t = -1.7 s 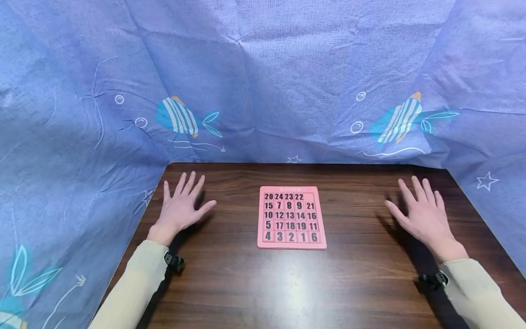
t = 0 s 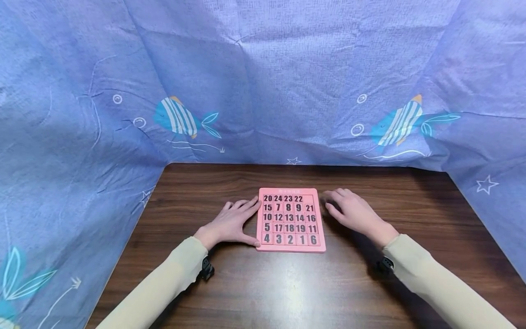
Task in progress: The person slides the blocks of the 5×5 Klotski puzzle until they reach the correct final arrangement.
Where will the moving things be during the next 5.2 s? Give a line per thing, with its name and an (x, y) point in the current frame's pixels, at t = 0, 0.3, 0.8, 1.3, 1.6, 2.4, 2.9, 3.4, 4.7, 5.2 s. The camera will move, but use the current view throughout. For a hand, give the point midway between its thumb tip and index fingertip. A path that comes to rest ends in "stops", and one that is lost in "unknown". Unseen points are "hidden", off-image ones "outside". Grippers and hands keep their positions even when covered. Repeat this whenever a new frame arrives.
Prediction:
pink tile 22: (298, 199) (298, 199) (299, 199) (299, 199) (300, 199) (309, 200) stops
pink tile 23: (288, 198) (288, 198) (288, 198) (288, 198) (288, 198) (288, 198) (288, 198) (294, 200) hidden (299, 200)
right hand: (327, 200) (316, 203) (305, 205) (304, 206) (303, 204) (311, 206) (299, 205) (298, 208) (282, 208) (288, 209)

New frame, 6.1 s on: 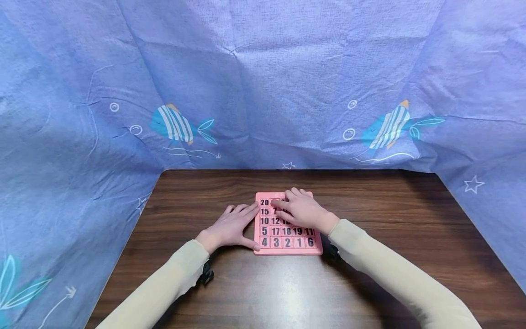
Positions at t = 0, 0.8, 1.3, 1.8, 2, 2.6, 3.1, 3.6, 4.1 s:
right hand: (274, 210) (276, 210) (276, 213) (269, 221) (269, 218) (269, 212) (269, 223) (269, 229) (270, 220)

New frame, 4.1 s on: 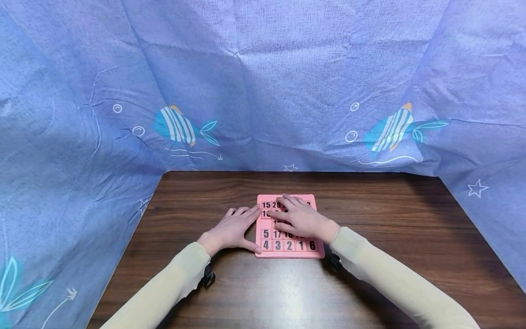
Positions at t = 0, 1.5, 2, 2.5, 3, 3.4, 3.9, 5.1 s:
pink tile 5: (266, 234) (267, 224) stops
pink tile 4: (266, 245) (266, 245) (266, 245) (266, 244) (266, 235) stops
pink tile 3: (278, 246) (278, 246) (278, 246) (278, 246) (278, 246) (278, 246) (278, 246) (266, 246)
right hand: (272, 222) (274, 231) (272, 239) (273, 251) (272, 241) (272, 243) (283, 255) (290, 254)

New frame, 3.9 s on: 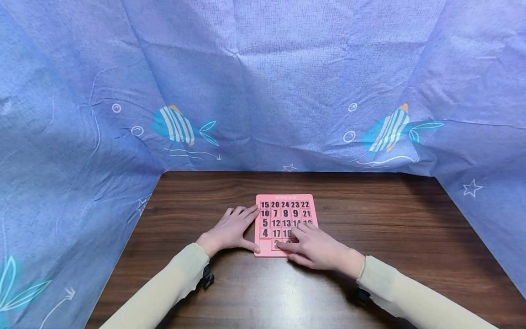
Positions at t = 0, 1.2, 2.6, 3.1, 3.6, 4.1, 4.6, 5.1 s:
pink tile 3: (277, 245) (264, 245) stops
pink tile 2: hidden (287, 246) (276, 245) stops
pink tile 1: hidden hidden hidden (299, 246) (289, 245) stops
right hand: (282, 254) (289, 253) (292, 253) (306, 257) (296, 256) (314, 251) (315, 251) (310, 250)

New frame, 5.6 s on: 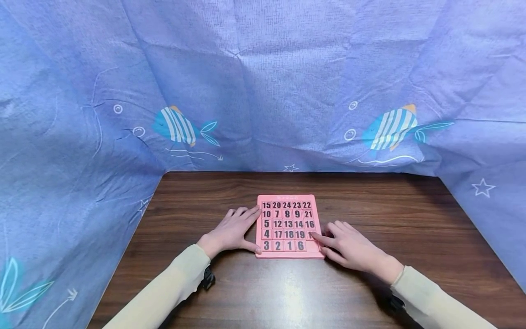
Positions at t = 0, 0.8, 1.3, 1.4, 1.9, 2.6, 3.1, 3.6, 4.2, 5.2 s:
right hand: (317, 244) (317, 248) (313, 234) (313, 235) (316, 245) (313, 227) (314, 224) (315, 233) (310, 215) (312, 223)

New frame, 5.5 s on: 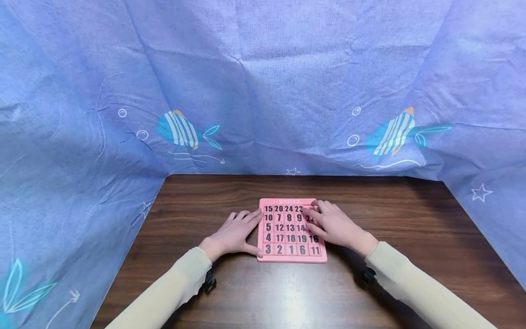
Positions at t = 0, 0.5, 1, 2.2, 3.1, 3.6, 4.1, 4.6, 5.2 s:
right hand: (304, 220) (307, 219) (309, 219) (298, 218) (287, 219) (278, 220) (273, 222) (281, 222) (274, 227)

